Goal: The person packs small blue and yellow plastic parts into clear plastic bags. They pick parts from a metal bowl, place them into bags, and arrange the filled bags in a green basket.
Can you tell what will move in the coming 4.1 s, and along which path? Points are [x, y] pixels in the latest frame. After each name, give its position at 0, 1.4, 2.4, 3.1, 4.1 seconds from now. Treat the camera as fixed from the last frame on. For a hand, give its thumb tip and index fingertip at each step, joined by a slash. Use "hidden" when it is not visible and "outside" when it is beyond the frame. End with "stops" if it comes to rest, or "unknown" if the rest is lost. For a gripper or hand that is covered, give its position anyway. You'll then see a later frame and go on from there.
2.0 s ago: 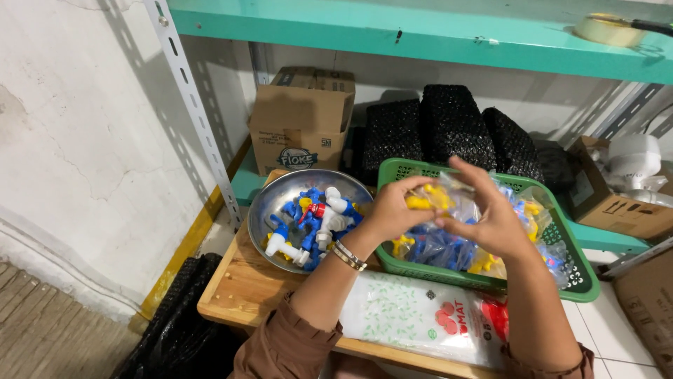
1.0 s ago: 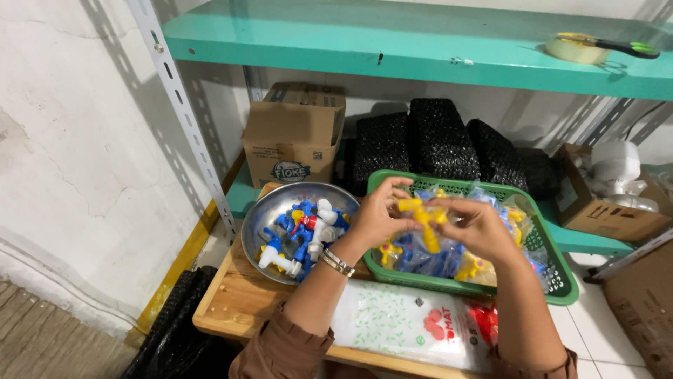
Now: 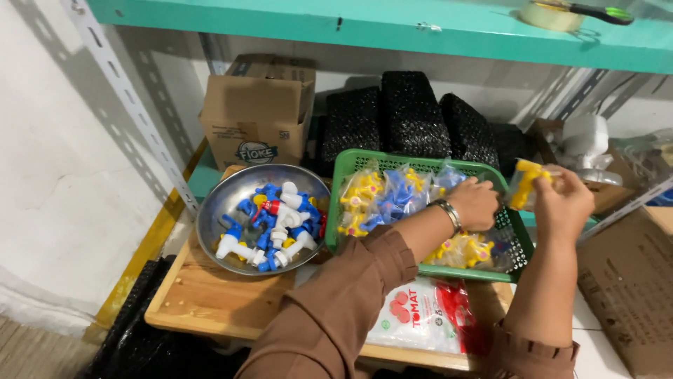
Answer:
bagged yellow plastic tap: [527, 182] [499, 188] [491, 206] hidden hidden
left hand: [488, 215]/[482, 219] [482, 218]/[483, 204] [468, 161]/[476, 158] [484, 188]/[478, 166] [412, 179]/[398, 158]
right hand: [542, 181]/[543, 169] [497, 197]/[507, 179] [503, 186]/[500, 174] [463, 201]/[470, 178] [426, 197]/[430, 172]

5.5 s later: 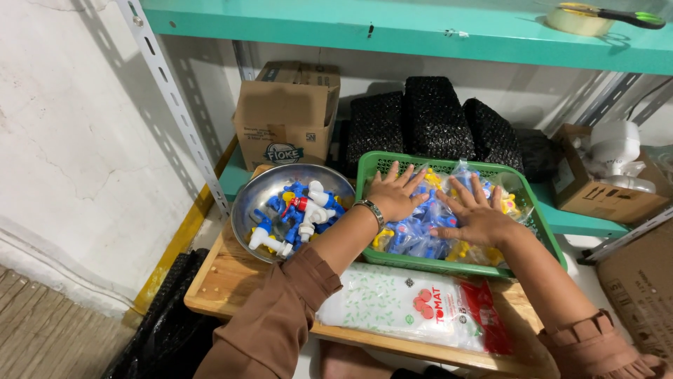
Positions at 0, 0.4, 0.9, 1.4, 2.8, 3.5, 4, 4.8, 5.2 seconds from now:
clear plastic bag: hidden hidden hidden hidden hidden [329, 280] [321, 282] [337, 245] [364, 231]
left hand: [427, 192]/[423, 172] [427, 191]/[423, 172] [426, 216]/[410, 188] [419, 214]/[407, 188] [327, 290]/[324, 273] [328, 287]/[326, 284] [304, 273]/[311, 272] [359, 195]/[361, 185] [396, 177]/[396, 173]
right hand: [429, 235]/[437, 192] [429, 235]/[436, 192] [428, 232]/[434, 191] [420, 245]/[425, 211] [340, 278]/[347, 279] [341, 270]/[338, 266] [323, 295]/[327, 258] [381, 208]/[379, 180] [394, 191]/[397, 185]

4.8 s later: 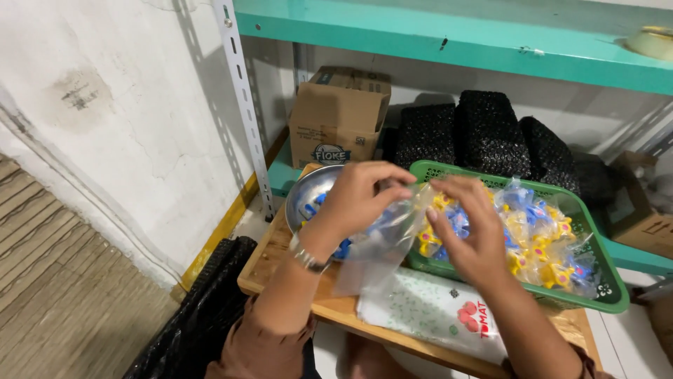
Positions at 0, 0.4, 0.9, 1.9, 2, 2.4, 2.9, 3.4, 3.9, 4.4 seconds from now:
clear plastic bag: [384, 240] [405, 233] [406, 242] [420, 251] [424, 252] [411, 230] [392, 229] [374, 196] [356, 206] [356, 196]
left hand: [411, 194]/[414, 184] [443, 182]/[443, 178] [432, 177]/[432, 178] [435, 205]/[431, 207] [430, 199]/[423, 204] [418, 182]/[411, 186] [398, 183]/[396, 181] [356, 150]/[357, 150] [342, 164]/[341, 173] [341, 147]/[345, 148]
right hand: [430, 209]/[431, 181] [438, 196]/[442, 191] [442, 199]/[444, 206] [446, 199]/[444, 207] [446, 194]/[446, 206] [443, 194]/[439, 193] [434, 201]/[428, 186] [394, 186]/[387, 180] [368, 195]/[359, 186] [379, 182]/[377, 173]

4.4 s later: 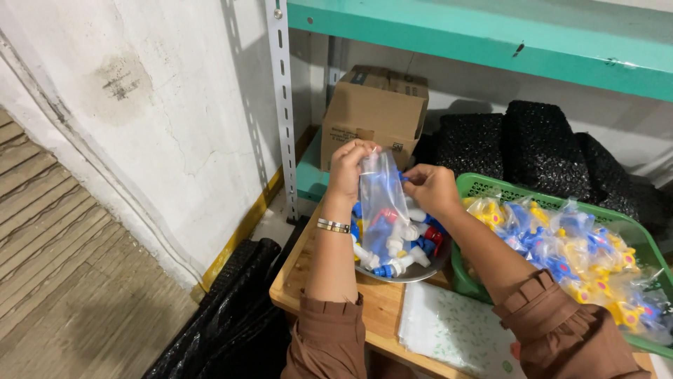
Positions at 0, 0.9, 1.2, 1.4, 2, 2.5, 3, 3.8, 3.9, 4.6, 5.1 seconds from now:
clear plastic bag: [383, 202] [467, 245] [528, 261] [503, 280] [515, 285] [485, 265] [462, 253] [464, 258] [463, 253] [503, 256] [513, 270]
blue plastic tap: [395, 179] [552, 197] [596, 200] [580, 188] [548, 195] [528, 188] [511, 202] [513, 212] [508, 205] [506, 218] [512, 233]
left hand: [370, 149]/[375, 150] [496, 205]/[494, 217] [567, 209]/[564, 214] [546, 236]/[542, 233] [548, 230]/[545, 227] [524, 196]/[520, 196] [525, 200]/[524, 200] [521, 196]/[520, 194] [515, 187]/[514, 186] [526, 196]/[524, 202] [533, 214]/[533, 214]
right hand: [403, 188]/[402, 178] [584, 186]/[579, 189] [623, 189]/[618, 196] [610, 184]/[616, 188] [573, 186]/[565, 179] [540, 205]/[544, 189] [530, 212]/[535, 198] [530, 215]/[534, 201] [524, 223]/[539, 200] [526, 238]/[539, 218] [527, 235]/[533, 222]

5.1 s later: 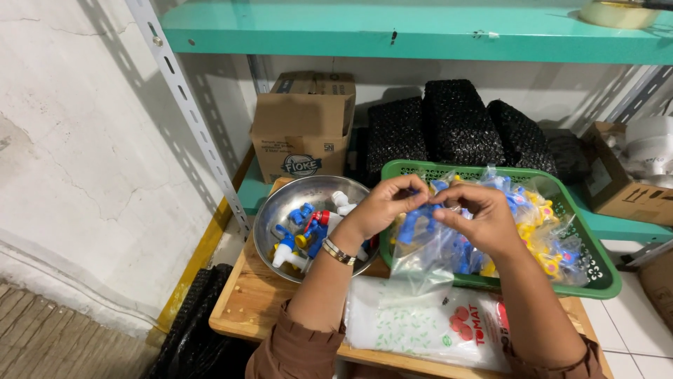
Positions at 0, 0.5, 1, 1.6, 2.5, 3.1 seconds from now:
clear plastic bag: [424, 253] [409, 251] [402, 251] [415, 256] [399, 250] [426, 240]
blue plastic tap: [417, 218] [421, 212] [418, 217] [421, 230] [413, 228] [431, 220]
left hand: [430, 198]/[431, 197] [424, 190]/[425, 195] [422, 193]/[422, 196] [431, 213]/[426, 213] [432, 194]/[428, 198] [428, 195]/[423, 198]
right hand: [432, 217]/[435, 204] [441, 197]/[436, 189] [438, 206]/[431, 200] [431, 210]/[435, 212] [431, 215]/[435, 226] [461, 180]/[452, 202]

